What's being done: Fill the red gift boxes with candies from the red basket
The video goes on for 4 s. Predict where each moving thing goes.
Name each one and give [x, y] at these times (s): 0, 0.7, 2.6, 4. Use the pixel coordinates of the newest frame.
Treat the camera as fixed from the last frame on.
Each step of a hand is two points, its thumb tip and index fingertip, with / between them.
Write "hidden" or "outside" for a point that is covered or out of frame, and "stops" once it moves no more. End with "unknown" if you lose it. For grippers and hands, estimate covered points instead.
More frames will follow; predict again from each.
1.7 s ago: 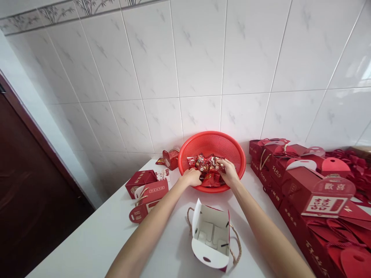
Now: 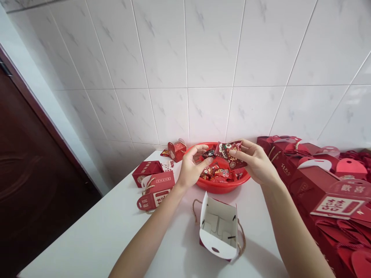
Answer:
bunch of dark red candy packets: [231, 154] [227, 157] [219, 198] [224, 224]
small dark red wrapped candy: [208, 154] [208, 157] [218, 228] hidden
left hand: [213, 157]/[208, 149] [220, 162]/[212, 150] [199, 218]/[203, 205] [209, 185]/[211, 182]
right hand: [230, 150]/[227, 147] [229, 152]/[226, 149] [214, 202]/[209, 203] [244, 166]/[239, 167]

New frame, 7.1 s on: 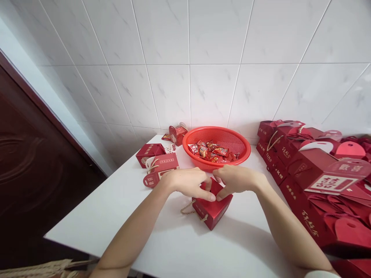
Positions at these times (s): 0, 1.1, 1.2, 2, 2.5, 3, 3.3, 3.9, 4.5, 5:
red gift box with round gold emblem and rope handles: [212, 205] [207, 200] [207, 200] [210, 193] [214, 183] [224, 184] [234, 181] [259, 176] outside outside
right hand: [217, 202]/[220, 188] [219, 189]/[222, 180] [219, 188]/[220, 177] [216, 164]/[209, 157] [215, 162]/[216, 159] [224, 155]/[226, 155] [227, 150]/[232, 146] [267, 129]/[256, 124] outside outside

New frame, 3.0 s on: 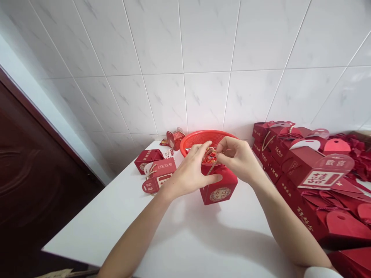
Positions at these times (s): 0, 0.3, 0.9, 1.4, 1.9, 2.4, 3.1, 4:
red gift box with round gold emblem and rope handles: [219, 184] [227, 180] [248, 172] outside outside outside outside hidden
red gift box with white square label and rope handles: [160, 175] [160, 175] [160, 175] [160, 175] [160, 175] [160, 175] [167, 175] [175, 175]
left hand: [223, 174]/[215, 146] [225, 171]/[219, 168] [235, 176]/[226, 143] [239, 194]/[241, 164] [234, 187]/[236, 159] [242, 190]/[239, 164] unknown
right hand: [218, 157]/[220, 156] [220, 151]/[224, 148] [254, 130]/[244, 127] outside [369, 139]/[365, 140] outside/[369, 133] [356, 139]/[360, 144] [176, 187]/[173, 178]

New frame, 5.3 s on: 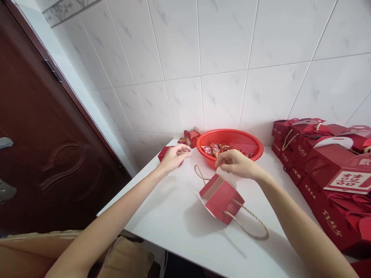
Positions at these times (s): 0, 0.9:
red gift box with white square label and rope handles: [221, 198] [220, 187]
left hand: [193, 155]/[191, 153] [209, 194]/[213, 177]
right hand: [223, 167]/[218, 170] [237, 198]/[228, 177]

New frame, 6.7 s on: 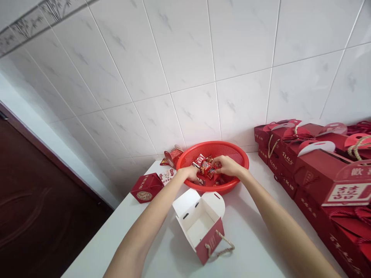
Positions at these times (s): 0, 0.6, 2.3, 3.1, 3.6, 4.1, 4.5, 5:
red candy packet with colorful print: [214, 167] [215, 164] [221, 152] [221, 154] stops
right hand: [216, 172]/[212, 168] [217, 162]/[214, 159] [219, 151]/[220, 153] stops

